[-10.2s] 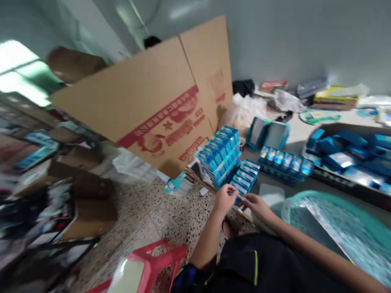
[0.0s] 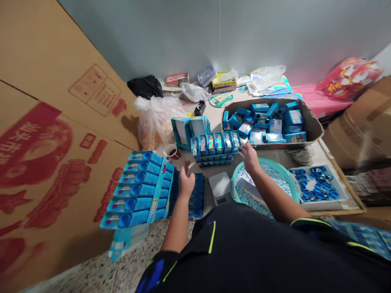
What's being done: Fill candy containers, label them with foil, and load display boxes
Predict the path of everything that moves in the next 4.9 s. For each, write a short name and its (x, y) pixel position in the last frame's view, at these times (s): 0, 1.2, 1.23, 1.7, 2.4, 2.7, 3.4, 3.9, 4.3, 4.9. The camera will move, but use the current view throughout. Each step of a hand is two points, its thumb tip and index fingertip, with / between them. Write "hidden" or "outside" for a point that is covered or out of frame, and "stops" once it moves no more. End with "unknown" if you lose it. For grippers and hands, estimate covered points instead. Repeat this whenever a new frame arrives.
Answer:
holographic foil label sheet: (252, 189) (267, 197) (267, 197) (263, 193) (265, 193) (265, 193) (265, 193) (265, 193) (266, 192) (268, 189)
left hand: (193, 172)/(187, 160) (270, 195)/(279, 194) (270, 195)/(278, 195) (269, 211)/(267, 207) (196, 212)/(192, 214) (195, 215)/(194, 217) (195, 213)/(196, 216) (190, 214)/(188, 216) (219, 210)/(222, 209) (273, 194)/(283, 188)

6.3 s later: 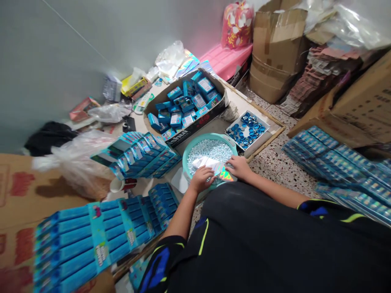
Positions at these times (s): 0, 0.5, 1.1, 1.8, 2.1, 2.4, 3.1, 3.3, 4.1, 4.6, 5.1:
left hand: (213, 177)/(213, 177) (165, 219)/(167, 221) (169, 216)/(169, 218) (162, 222)/(163, 219) (179, 206)/(183, 205) (215, 170)/(220, 164) (220, 173)/(225, 165) (223, 172)/(227, 163) (217, 176)/(216, 176) (164, 211)/(164, 213) (160, 214)/(163, 215)
right hand: (226, 168)/(227, 165) (184, 198)/(178, 189) (174, 214)/(172, 208) (173, 213)/(179, 209) (189, 179)/(191, 179) (225, 171)/(229, 165) (226, 171)/(228, 169) (228, 171)/(230, 168) (230, 169)/(228, 165) (179, 206)/(173, 198) (170, 210)/(171, 209)

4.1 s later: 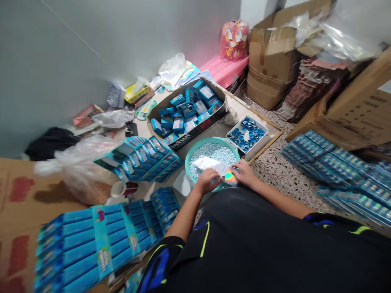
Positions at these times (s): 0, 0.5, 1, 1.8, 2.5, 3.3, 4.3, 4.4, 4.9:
holographic foil label sheet: (215, 168) (219, 170) (219, 170) (219, 170) (216, 167) (212, 175) (212, 171) (212, 171) (207, 169)
left hand: (220, 178)/(219, 177) (167, 214)/(168, 217) (163, 217)/(166, 219) (166, 217)/(162, 217) (182, 189)/(173, 183) (199, 182)/(198, 175) (160, 178)/(156, 171) (131, 179)/(128, 172) (152, 165)/(150, 158)
right hand: (233, 171)/(230, 167) (183, 209)/(177, 200) (172, 214)/(174, 213) (177, 213)/(186, 213) (234, 173)/(238, 164) (231, 177)/(230, 176) (227, 172)/(230, 174) (227, 172)/(230, 173) (224, 168)/(224, 169)

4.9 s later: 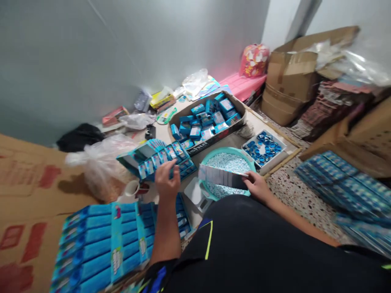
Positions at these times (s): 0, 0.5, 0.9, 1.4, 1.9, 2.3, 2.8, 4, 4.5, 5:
holographic foil label sheet: (224, 177) (230, 179) (220, 194) (214, 201) (222, 205) (221, 204) (221, 189) (233, 177) (233, 177) (226, 174)
small foil label: hidden hidden hidden hidden hidden hidden (239, 199) (177, 212) stops
left hand: (176, 167)/(174, 160) (242, 172)/(241, 170) (235, 182)/(232, 188) (236, 194)/(238, 186) (234, 198)/(231, 194) (234, 196)/(235, 189) (242, 212)/(242, 210) (173, 213)/(173, 214) (171, 216)/(167, 214) (200, 205)/(200, 199)
right hand: (244, 179)/(243, 180) (253, 175)/(251, 171) (242, 181)/(239, 184) (237, 184)/(237, 189) (236, 189)/(238, 196) (234, 187)/(236, 194) (239, 178)/(239, 181) (182, 209)/(179, 209) (175, 213)/(183, 213) (235, 172)/(235, 166)

